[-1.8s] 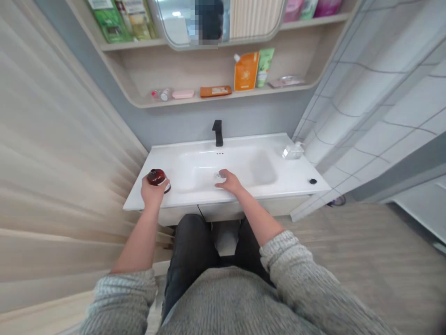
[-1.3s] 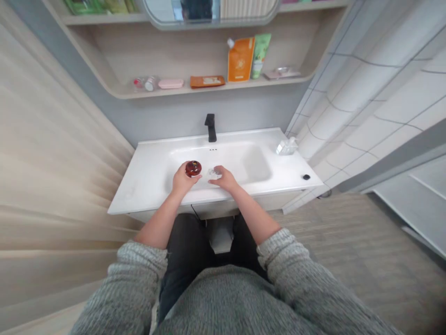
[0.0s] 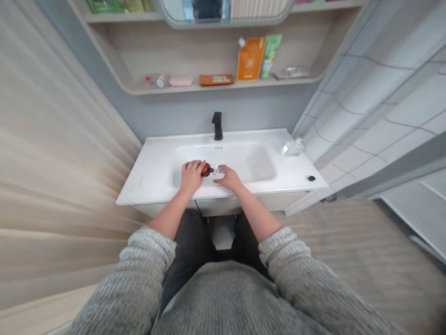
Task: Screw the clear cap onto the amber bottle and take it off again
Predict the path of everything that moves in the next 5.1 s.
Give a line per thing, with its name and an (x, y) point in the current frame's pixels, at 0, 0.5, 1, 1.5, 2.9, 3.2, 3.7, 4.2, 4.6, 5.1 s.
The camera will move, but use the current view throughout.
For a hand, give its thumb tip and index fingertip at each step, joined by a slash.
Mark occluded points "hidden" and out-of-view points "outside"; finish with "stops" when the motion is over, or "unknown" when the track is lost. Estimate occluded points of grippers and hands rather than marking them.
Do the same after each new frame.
amber bottle with white label: (202, 169) (201, 169) (200, 168) (199, 167) (201, 164) (201, 163) (202, 160) stops
left hand: (202, 174)/(207, 162) (201, 173)/(207, 162) (201, 173)/(208, 162) (201, 173)/(208, 162) (202, 169)/(209, 160) (202, 168)/(210, 159) (203, 166)/(212, 157) stops

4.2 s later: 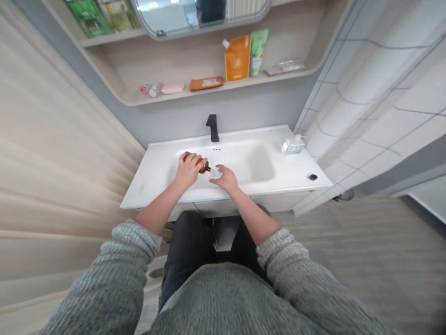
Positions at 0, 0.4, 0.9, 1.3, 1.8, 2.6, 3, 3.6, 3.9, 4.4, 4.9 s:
amber bottle with white label: (197, 162) (197, 162) (197, 161) (197, 160) (198, 159) (199, 157) (199, 156) (199, 154) (197, 154) (194, 165) (185, 172)
left hand: (198, 168)/(208, 160) (198, 167)/(208, 160) (198, 167)/(208, 159) (198, 167)/(209, 159) (199, 167)/(210, 160) (201, 165)/(212, 160) (203, 164)/(212, 159) (205, 166)/(214, 161) (205, 167)/(215, 162) (197, 171)/(194, 157) (191, 174)/(181, 166)

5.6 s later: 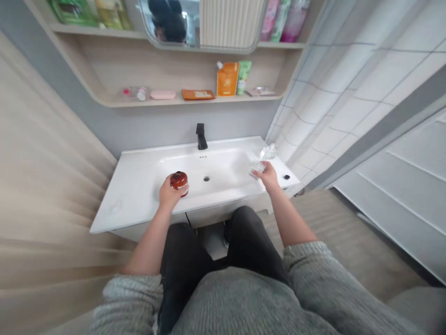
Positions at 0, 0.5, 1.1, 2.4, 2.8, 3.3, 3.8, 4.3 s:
small clear bottle: (257, 168) (274, 169) stops
black screw cap: (286, 177) (286, 177) (286, 177) (207, 165) (184, 171) (180, 179) stops
right hand: (252, 170)/(259, 164) (268, 167)/(278, 165) (244, 188)/(242, 186) (206, 167)/(206, 163) (182, 173)/(186, 171) (181, 181)/(180, 178) (181, 180)/(181, 178) (179, 185)/(179, 175)

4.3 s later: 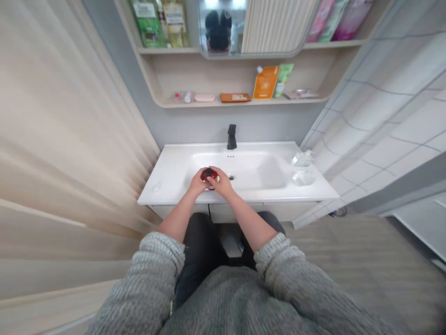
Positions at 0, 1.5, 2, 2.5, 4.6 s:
amber bottle with white label: (209, 178) (242, 161) (286, 148) (289, 149) (289, 149)
small clear bottle: (302, 178) (302, 178) (302, 178) (302, 178) (240, 179)
black screw cap: (208, 172) (245, 156) (291, 137) (296, 139) (296, 139)
left hand: (213, 183)/(209, 170) (218, 186)/(214, 170) (216, 184)/(215, 173) (215, 183)/(214, 171) (164, 185)/(161, 182)
right hand: (207, 178)/(208, 169) (236, 164)/(246, 148) (283, 144)/(292, 140) (292, 140)/(304, 129) (237, 187)/(240, 174)

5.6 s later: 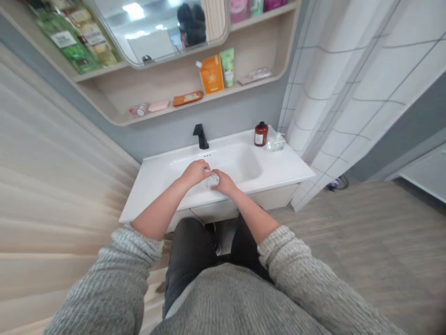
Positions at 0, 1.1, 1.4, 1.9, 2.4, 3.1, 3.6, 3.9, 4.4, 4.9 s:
small clear bottle: (213, 181) (215, 180) (215, 180) (216, 181) (216, 179) (214, 180) (211, 185) (213, 178) (258, 157) (279, 150)
clear pump cap: (208, 170) (211, 172) (210, 174) (210, 175) (209, 173) (212, 176) (209, 178) (212, 173) (259, 151) (280, 143)
left hand: (213, 173)/(210, 172) (212, 182)/(217, 170) (212, 177)/(211, 175) (214, 173)/(210, 174) (214, 173)/(209, 173) (211, 178)/(213, 175) (209, 181)/(209, 174) (197, 190)/(195, 183) (197, 190)/(196, 188) (198, 189)/(195, 189)
right hand: (212, 189)/(210, 173) (212, 189)/(211, 173) (212, 189)/(211, 174) (213, 189)/(212, 174) (213, 188)/(212, 174) (211, 189)/(211, 174) (208, 194)/(207, 178) (209, 184)/(215, 174) (251, 163)/(264, 156) (271, 155)/(288, 151)

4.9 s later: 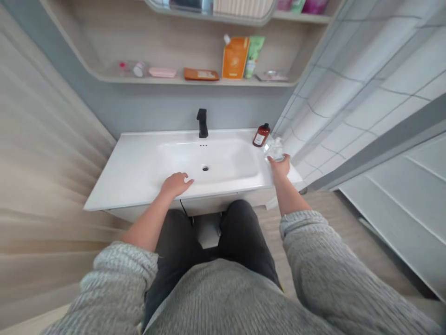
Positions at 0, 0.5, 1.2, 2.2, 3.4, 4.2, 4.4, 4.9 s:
amber bottle with white label: (261, 136) (261, 136) (260, 139) (209, 185) (213, 193) (205, 200) (190, 183) (187, 170)
black screw cap: (267, 126) (267, 126) (264, 128) (215, 175) (217, 190) (229, 180) (246, 183) (278, 178)
left hand: (192, 181)/(188, 180) (180, 182)/(184, 177) (186, 180)/(185, 180) (220, 193)/(209, 173) (222, 205)/(214, 181) (212, 203)/(207, 181) (196, 180)/(187, 168) (195, 170)/(180, 159)
right hand: (268, 158)/(282, 157) (259, 174)/(261, 167) (261, 130)/(267, 130) (207, 174)/(214, 179) (222, 191)/(210, 192) (226, 185)/(227, 181) (244, 189)/(245, 181) (272, 177)/(277, 180)

